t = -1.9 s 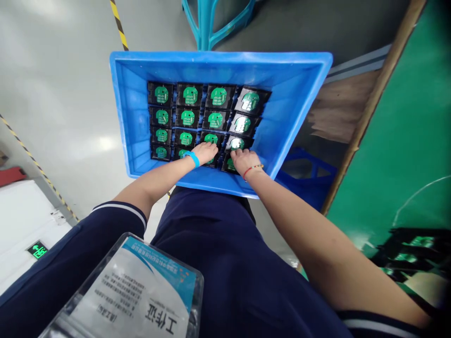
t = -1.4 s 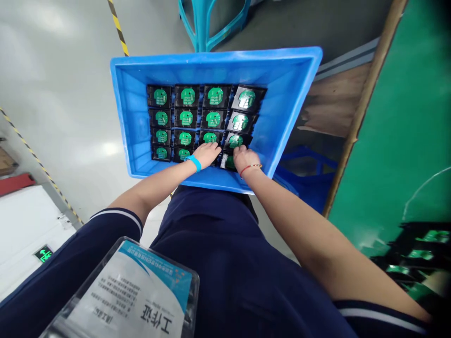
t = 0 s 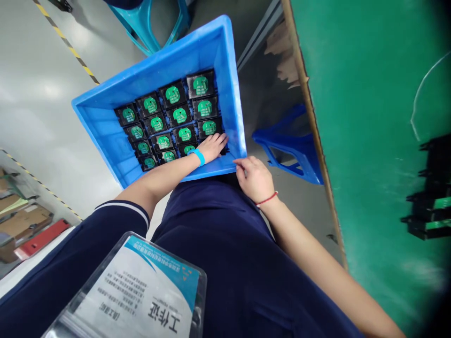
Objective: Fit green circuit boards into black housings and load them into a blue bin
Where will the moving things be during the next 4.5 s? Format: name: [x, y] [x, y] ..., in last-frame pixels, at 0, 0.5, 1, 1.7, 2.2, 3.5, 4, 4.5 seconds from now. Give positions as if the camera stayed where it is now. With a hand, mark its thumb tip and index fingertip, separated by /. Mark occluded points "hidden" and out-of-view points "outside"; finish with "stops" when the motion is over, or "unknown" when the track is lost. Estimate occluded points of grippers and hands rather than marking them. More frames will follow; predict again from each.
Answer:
black housing with green circuit boards: [211, 136] [211, 135] [211, 137] [213, 137] [201, 147] stops
black housing with green circuit boards: [438, 164] [438, 164] [438, 164] [438, 164] [438, 164] outside [393, 171] [173, 151]
black housing with green circuit boards: [430, 214] [430, 214] [430, 214] [430, 214] [430, 214] outside [449, 225] [270, 188]
left hand: [220, 155]/[228, 138] [221, 152]/[228, 137] [209, 142]/[208, 111] [214, 141]/[211, 115] [214, 131]/[209, 102] outside [400, 173]/[384, 173] [172, 155]/[172, 154]
right hand: [239, 166]/[232, 163] [237, 164]/[233, 160] [226, 161]/[223, 154] [221, 148]/[222, 148] [224, 160]/[222, 159] outside/[445, 210] [434, 223]/[407, 216] [275, 180]/[266, 176]

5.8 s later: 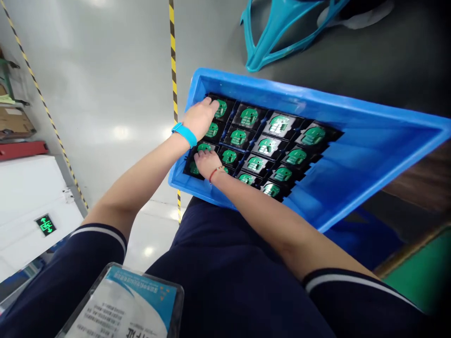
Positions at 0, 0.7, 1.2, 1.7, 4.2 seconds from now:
blue plastic bin: [289, 150] [273, 158] [241, 148] [250, 162] hidden
black housing with green circuit boards: [276, 182] [276, 182] [294, 170] [319, 170] hidden
black housing with green circuit boards: [215, 118] [214, 118] [198, 123] [198, 128] hidden
black housing with green circuit boards: [200, 160] [200, 158] [198, 163] [203, 169] hidden
left hand: [209, 114]/[214, 110] [184, 151]/[173, 138] [177, 161]/[171, 158] [178, 165]/[169, 158] outside
right hand: [200, 158]/[199, 159] [305, 197]/[344, 190] [331, 182]/[344, 171] [348, 206]/[354, 189] unknown

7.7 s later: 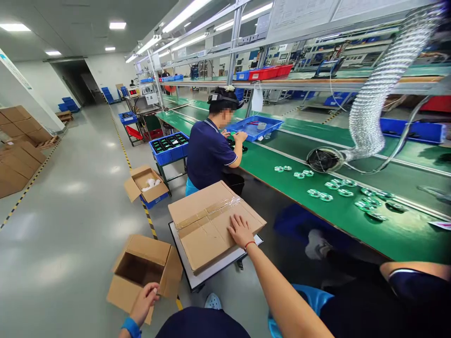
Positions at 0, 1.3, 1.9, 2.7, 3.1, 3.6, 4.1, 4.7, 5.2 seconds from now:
red utility knife: hidden hidden hidden [272, 144] [272, 144] [262, 151] [265, 161] [266, 172] [271, 174]
left hand: [158, 286]/[159, 287] [180, 234]/[166, 241] [231, 227]/[224, 215] [232, 225]/[228, 213] [234, 226]/[230, 212] [237, 229]/[231, 213] [237, 228]/[230, 212] [235, 227]/[228, 213] [235, 229]/[228, 215]
right hand: [229, 228]/[230, 217] [238, 205]/[240, 207] [243, 208]/[241, 208] [268, 160]/[269, 158] [266, 173]/[267, 170] [258, 169]/[256, 171] [258, 198]/[255, 202] [254, 204]/[254, 210] [261, 208]/[258, 211]

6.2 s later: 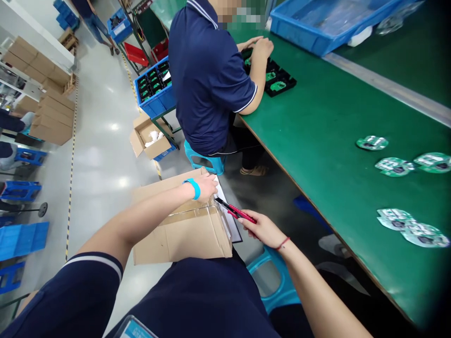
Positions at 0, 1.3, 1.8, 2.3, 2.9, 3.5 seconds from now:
taped cardboard box: [181, 218] [175, 222] [173, 222] [173, 220] [170, 220] [168, 222]
red utility knife: [238, 213] [193, 226] [177, 223] [174, 226] [198, 229] [192, 232]
left hand: [208, 197]/[210, 197] [204, 197]/[209, 199] [204, 197]/[209, 199] [202, 197]/[206, 198] [209, 197]/[208, 198] [213, 182]/[203, 190]
right hand: [238, 219]/[234, 214] [224, 209]/[225, 206] [218, 210]/[220, 208] [223, 208]/[223, 210] [239, 221]/[243, 218] [214, 223]/[222, 220]

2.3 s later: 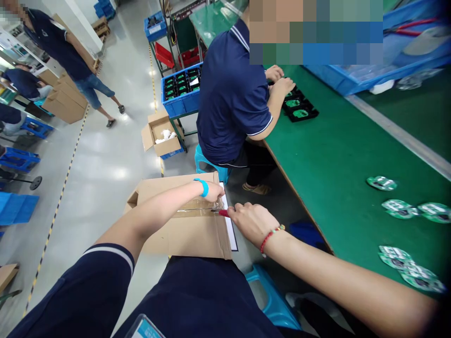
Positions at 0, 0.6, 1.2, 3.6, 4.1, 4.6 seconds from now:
taped cardboard box: [183, 216] [180, 215] [180, 217] hidden hidden [136, 239]
red utility knife: [225, 213] [257, 223] [236, 227] [143, 215] [135, 203] [172, 209]
left hand: [213, 199]/[217, 202] [221, 201]/[218, 202] [228, 187]/[215, 193] unknown
right hand: [238, 214]/[236, 216] [250, 229]/[251, 228] [222, 226]/[229, 226] [143, 217]/[144, 208] [135, 206]/[137, 199] [171, 221]/[171, 207]

